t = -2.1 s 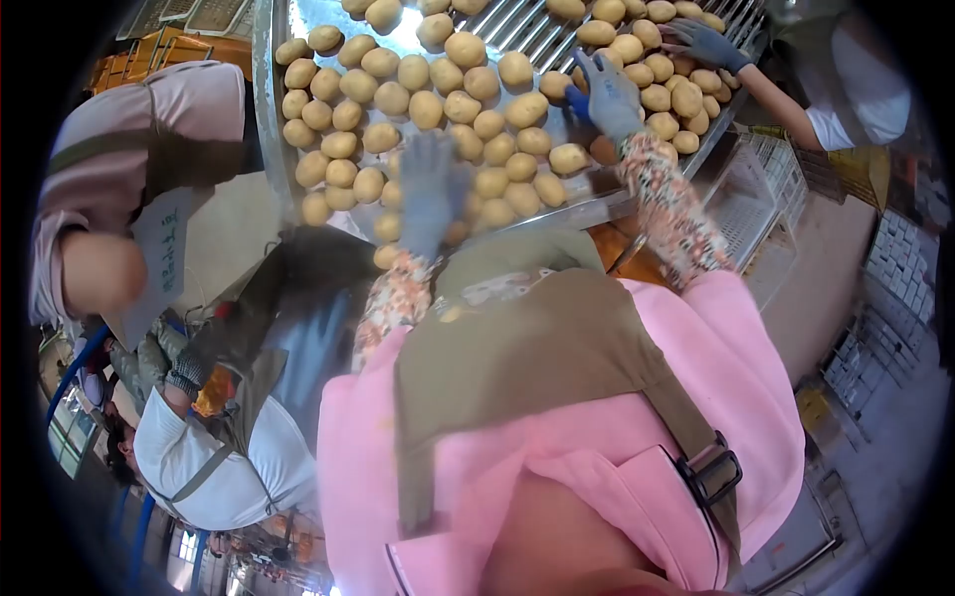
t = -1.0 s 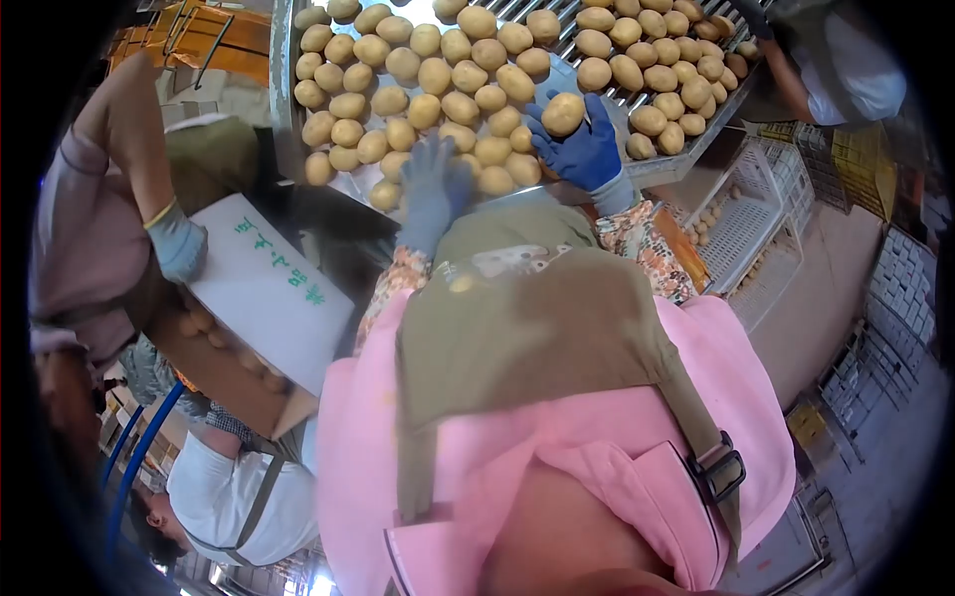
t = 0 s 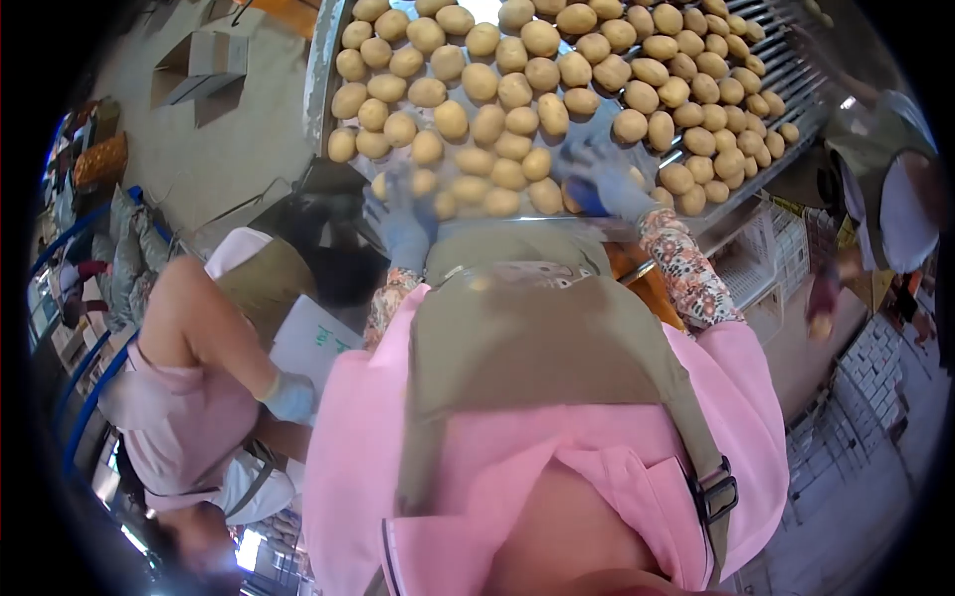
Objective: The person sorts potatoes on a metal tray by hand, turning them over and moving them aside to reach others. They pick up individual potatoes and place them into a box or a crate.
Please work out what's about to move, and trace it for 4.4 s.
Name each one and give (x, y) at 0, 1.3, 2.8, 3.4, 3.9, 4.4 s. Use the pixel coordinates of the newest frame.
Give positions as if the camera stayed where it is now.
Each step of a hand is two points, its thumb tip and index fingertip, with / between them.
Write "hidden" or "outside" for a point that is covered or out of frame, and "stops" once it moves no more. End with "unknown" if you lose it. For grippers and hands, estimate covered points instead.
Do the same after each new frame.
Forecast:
oval yellow potato: (575, 195) (583, 136) (541, 158) (564, 199) (580, 221) (576, 226)
round yellow potato: hidden hidden (508, 142) (551, 155) (575, 176) (577, 183)
left hand: (425, 199)/(406, 173) (418, 88)/(402, 65) (415, 208)/(396, 181) (508, 202)/(505, 161) (441, 204)/(421, 166) (484, 200)/(474, 159)
right hand: (569, 184)/(554, 161) (605, 128)/(572, 124) (518, 133)/(534, 120) (569, 170)/(551, 130) (596, 179)/(562, 154) (610, 193)/(571, 174)

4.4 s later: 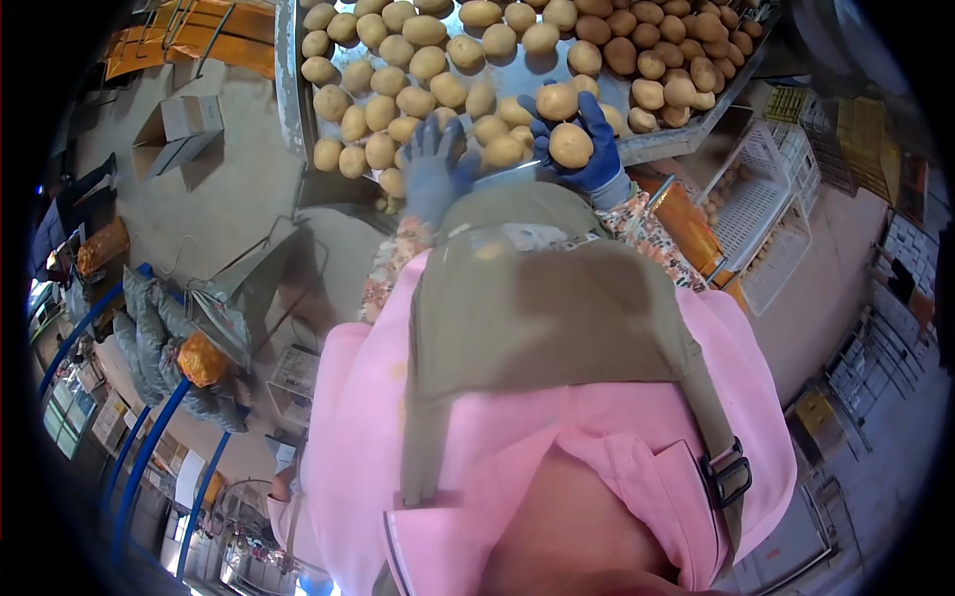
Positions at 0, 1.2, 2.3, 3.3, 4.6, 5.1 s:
left hand: (475, 156)/(454, 119) (488, 172)/(478, 132) (417, 79)/(400, 62) (468, 143)/(455, 116) (489, 143)/(474, 100) (377, 113)/(340, 91)
right hand: (592, 102)/(548, 94) (529, 137)/(536, 118) (450, 75)/(445, 48) (549, 89)/(525, 65) (517, 163)/(502, 144) (499, 145)/(516, 107)

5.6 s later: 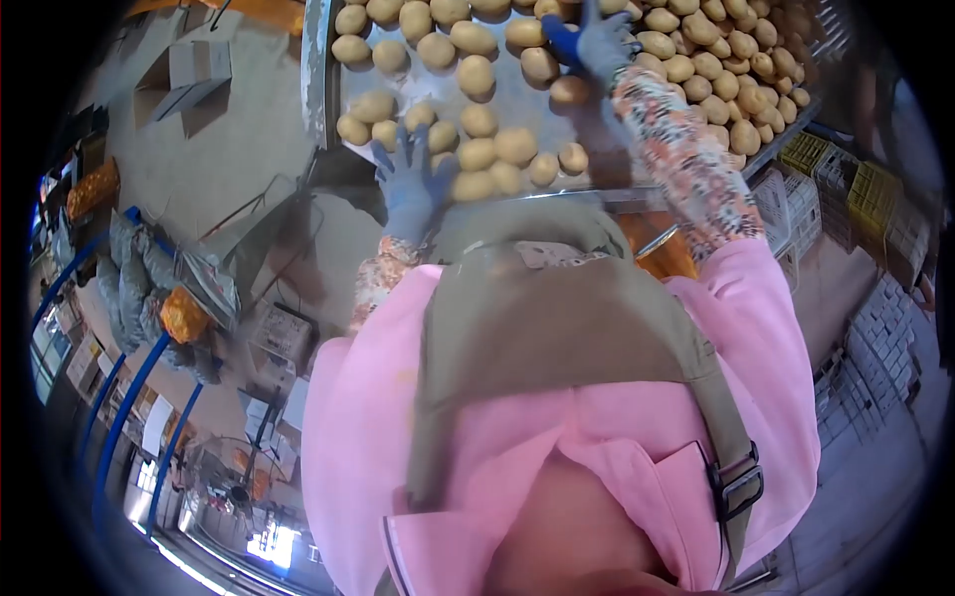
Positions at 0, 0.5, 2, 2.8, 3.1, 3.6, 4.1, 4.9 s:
left hand: (450, 164)/(423, 126) (423, 192)/(389, 169) (432, 205)/(406, 179) (469, 55)/(447, 16) (472, 162)/(453, 116) outside outside (538, 169)/(522, 116)
right hand: (556, 27)/(594, 1) (641, 149)/(641, 132) (593, 111)/(597, 93) (480, 77)/(474, 43) (512, 166)/(501, 132) (537, 187)/(533, 155) (556, 177)/(567, 154) (651, 196)/(644, 182)

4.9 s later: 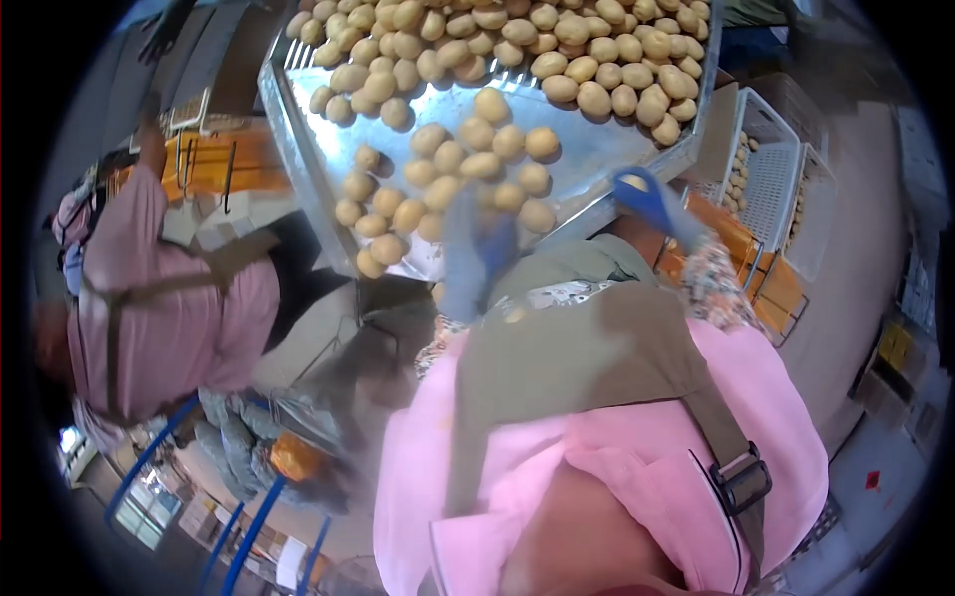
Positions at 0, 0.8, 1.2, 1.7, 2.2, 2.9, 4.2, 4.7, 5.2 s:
oval yellow potato: hidden hidden hidden hidden hidden hidden (558, 84) (513, 98) (556, 143)
left hand: (508, 219)/(474, 185) (469, 284)/(432, 266) (431, 277)/(415, 270) (412, 294)/(381, 291) (490, 233)/(450, 202) (493, 195)/(455, 173) (511, 244)/(473, 216) (434, 299)/(405, 300) (571, 217)/(557, 186)
right hand: (622, 186)/(613, 178) (578, 203)/(571, 192) (498, 242)/(482, 225) (621, 88)/(630, 63) (558, 146)/(552, 131) (528, 117)/(525, 82) (524, 107)/(520, 111) (509, 90)/(501, 90) (578, 132)/(542, 139)

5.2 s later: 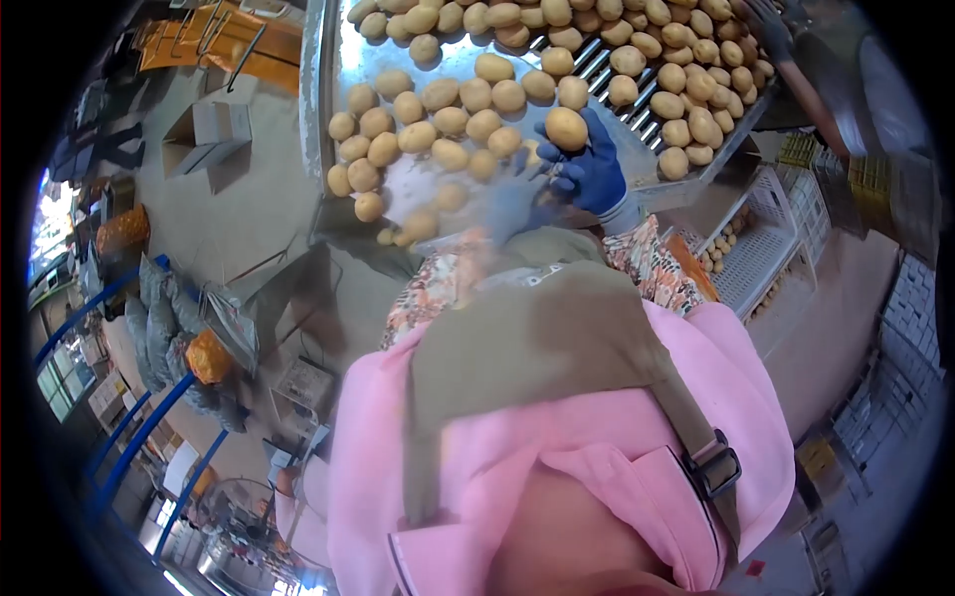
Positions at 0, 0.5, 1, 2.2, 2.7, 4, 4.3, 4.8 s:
oval yellow potato: (566, 130) (601, 148) (628, 195) hidden hidden hidden hidden hidden
round yellow potato: hidden hidden hidden hidden hidden (493, 128) (500, 152) (577, 172)
left hand: (551, 207)/(549, 174) (428, 206)/(422, 201) (450, 203)/(443, 189) (392, 192)/(381, 177) (431, 206)/(402, 179) (442, 192)/(428, 168) (426, 220)/(410, 205) (404, 202)/(404, 211)
right hand: (591, 127)/(553, 122) (632, 144)/(588, 131) (650, 180)/(633, 170) (590, 140)/(605, 137) (575, 140)/(568, 145) (501, 124)/(486, 109) (506, 156)/(496, 136) (564, 179)/(563, 150)

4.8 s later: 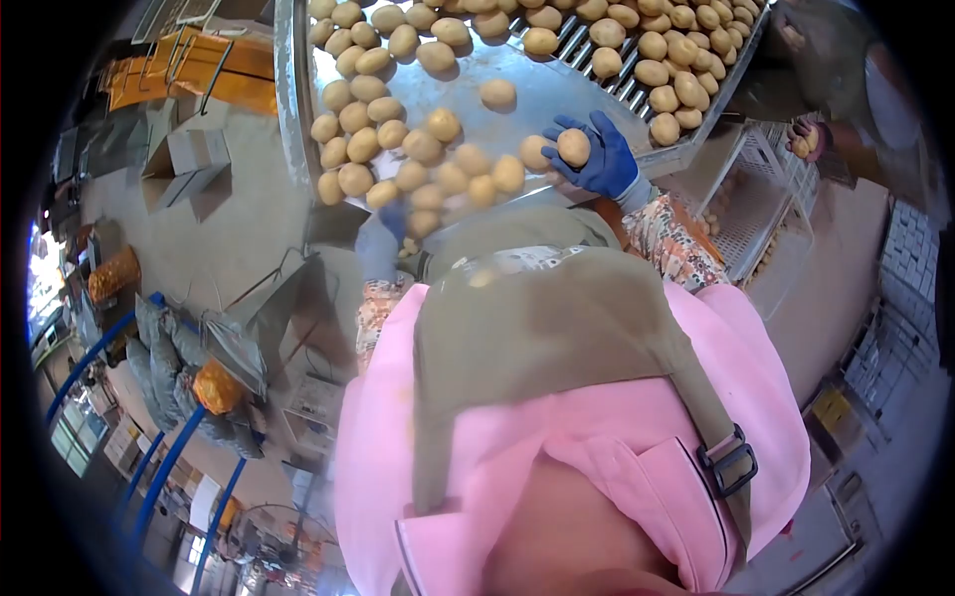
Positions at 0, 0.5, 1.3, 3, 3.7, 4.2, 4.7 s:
large yellow potato: hidden hidden hidden (435, 167) (432, 189) (467, 180) (482, 186)
small round potato: hidden hidden hidden (508, 28) (532, 133) (544, 154) (562, 171)
left hand: (399, 198)/(399, 207) (481, 185)/(481, 173) (405, 230)/(372, 220) (467, 172)/(454, 142) (402, 171)/(431, 165) (478, 178)/(470, 149) (445, 160)/(484, 147)
right hand: (561, 154)/(556, 126) (632, 207)/(630, 208) (507, 155)/(503, 164) (506, 24)/(509, 14) (516, 137)/(521, 121) (524, 171)/(532, 138) (536, 187)/(555, 149)

